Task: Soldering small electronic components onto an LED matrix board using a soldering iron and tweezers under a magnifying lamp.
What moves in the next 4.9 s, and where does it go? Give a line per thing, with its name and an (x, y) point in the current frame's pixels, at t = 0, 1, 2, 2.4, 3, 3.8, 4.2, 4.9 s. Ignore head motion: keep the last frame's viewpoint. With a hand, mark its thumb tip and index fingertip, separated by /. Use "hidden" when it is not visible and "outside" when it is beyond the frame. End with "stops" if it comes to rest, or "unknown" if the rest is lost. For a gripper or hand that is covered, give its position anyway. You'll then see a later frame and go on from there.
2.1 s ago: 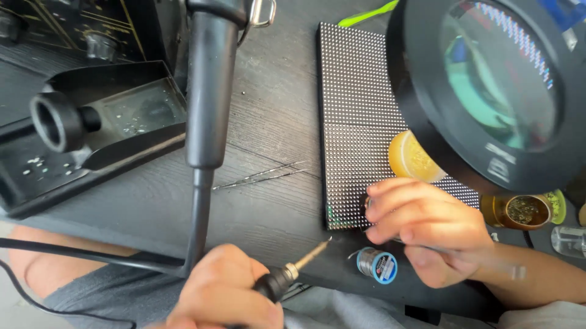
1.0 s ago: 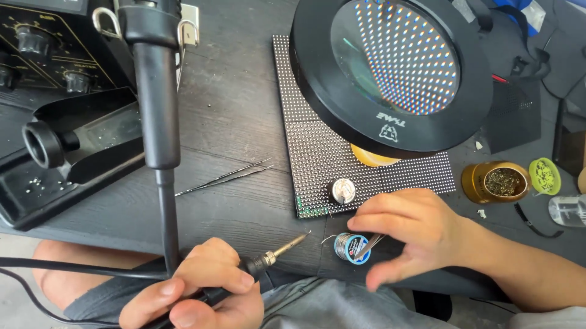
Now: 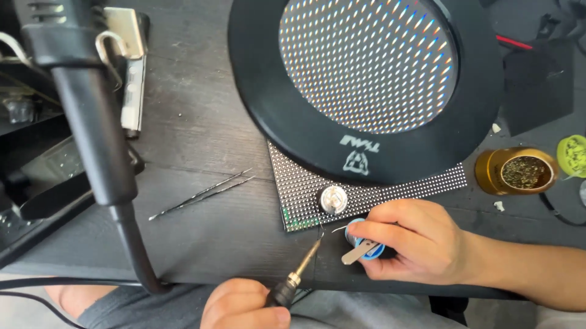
black soldering iron: (281, 295) (235, 261) (225, 224) (232, 224) (250, 237) (259, 243) (222, 256) (219, 281)
silver curved tweezers: (363, 250) (361, 280) (349, 255) (345, 259) (338, 258) (340, 245) (331, 232) (391, 250)
blue spool of solder wire: (364, 239) (353, 256) (352, 271) stops
small round silver-topped component: (332, 199) (332, 199) (334, 232) (335, 238) (333, 236) (332, 229) (329, 214) (323, 213)
left hand: (274, 325)/(286, 319) (266, 314)/(245, 280) (307, 263)/(280, 252) (291, 265)/(285, 255) (294, 284)/(293, 278) (298, 284)/(298, 286) (277, 319)/(273, 305) outside
right hand: (360, 246)/(355, 228) (357, 295)/(345, 245) (333, 262)/(322, 241) (334, 268)/(322, 247) (323, 277)/(317, 238) (323, 275)/(324, 227) (322, 252)/(313, 211) (398, 262)/(397, 246)

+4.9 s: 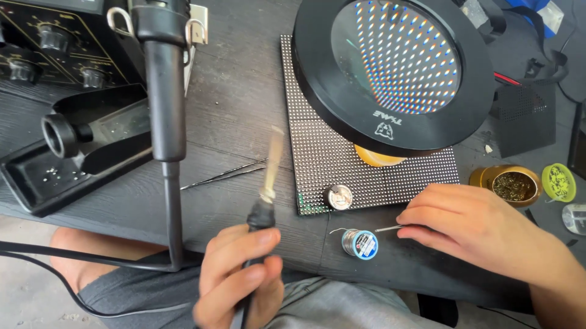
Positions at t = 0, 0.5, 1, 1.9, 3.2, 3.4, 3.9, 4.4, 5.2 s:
black soldering iron: (261, 217) (262, 228) (275, 195) (281, 186) stops
silver curved tweezers: (396, 228) (405, 210) (414, 192) stops
blue spool of solder wire: (360, 244) (359, 245) (368, 238) (355, 229) stops
left hand: (270, 271)/(249, 276) (200, 235)/(194, 220) (212, 192)/(217, 198) (225, 180)/(229, 185) stops
right hand: (402, 237)/(402, 224) (355, 270)/(357, 230) (360, 248)/(362, 229) (356, 235)/(351, 223) stops

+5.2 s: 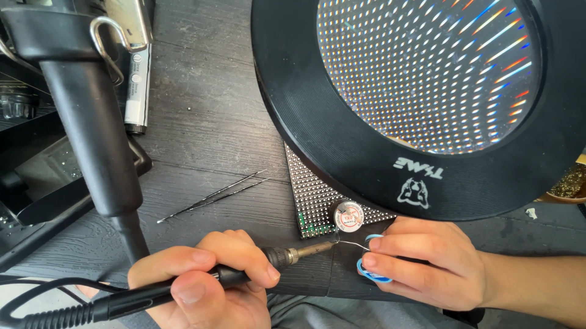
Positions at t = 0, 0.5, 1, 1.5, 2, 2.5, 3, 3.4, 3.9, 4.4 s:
black soldering iron: (273, 258) (274, 258) (275, 259) (278, 268) (276, 271) (277, 269) (277, 271) (276, 269) (273, 268) (267, 267)
silver curved tweezers: hidden hidden (387, 237) (387, 237) (416, 229) (461, 267) (513, 255) (432, 230) (413, 226) (409, 224)
blue spool of solder wire: (376, 259) (376, 259) (380, 293) (378, 285) stops
right hand: (375, 270)/(372, 258) (375, 268)/(372, 260) (373, 304)/(370, 286) (370, 318)/(367, 282) (445, 239)/(431, 217) (475, 263)/(458, 250) (465, 267)/(451, 236) (412, 243)/(402, 222) (389, 237)/(381, 223) (384, 232)/(375, 225)

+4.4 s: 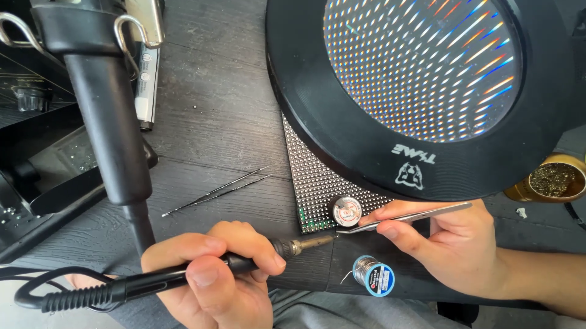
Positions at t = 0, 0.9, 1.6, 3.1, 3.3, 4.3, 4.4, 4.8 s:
black soldering iron: (278, 249) (288, 246) (287, 246) (277, 257) (279, 278) (434, 290) (441, 291) outside
silver curved tweezers: (407, 218) (398, 220) (398, 220) (407, 217) (408, 217) (465, 248) stops
gold pot of brass wool tip cleaner: (548, 179) (548, 179) (548, 179) (548, 179) (548, 179) outside outside (579, 254)
left hand: (200, 261)/(207, 249) (208, 261)/(215, 245) (206, 262)/(213, 246) (191, 279)/(205, 260) (185, 309)/(201, 280) unknown
right hand: (384, 225)/(376, 219) (385, 224)/(382, 215) (387, 224)/(379, 215) (388, 223)/(379, 215) (393, 225)/(379, 222) (571, 220)/outside (576, 228)/outside outside

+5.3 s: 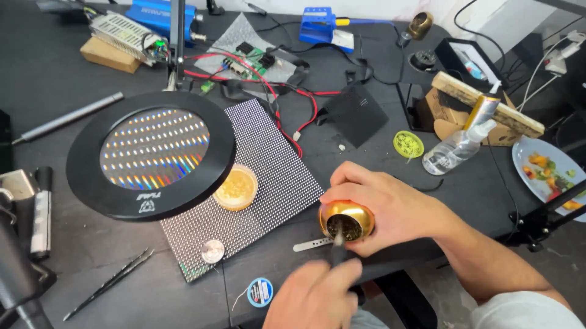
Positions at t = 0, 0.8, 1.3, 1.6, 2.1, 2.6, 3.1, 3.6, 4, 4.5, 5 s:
black soldering iron: (340, 256) outside outside outside (81, 279) (95, 271) (93, 271) (100, 275) (99, 277) (94, 272) (100, 264)
silver curved tweezers: (316, 243) (316, 243) (316, 243) (316, 243) (316, 243) (316, 243) (315, 243) (314, 242) (313, 235) (234, 225) (208, 226)
small round silver-topped component: (212, 251) (212, 251) (204, 249) (187, 257) (197, 261) (194, 256) (181, 249) stops
gold pot of brass wool tip cleaner: (346, 221) (351, 162) stops
left hand: (347, 295)/(346, 282) outside outside outside (123, 301)/(116, 292) (122, 289)/(128, 292) (124, 284)/(127, 286) (138, 287)/(137, 295) (144, 291)/(139, 299) (138, 286)/(130, 291) (135, 275)/(134, 275)
right hand: (349, 243)/(323, 199) (288, 241)/(273, 229) (161, 280)/(135, 276) (130, 293)/(118, 282) (145, 290)/(131, 278) (152, 266)/(131, 273) (195, 271)/(175, 259) (317, 257)/(320, 240) (313, 244)/(308, 249) (220, 236)/(213, 232) (183, 232)/(197, 242)

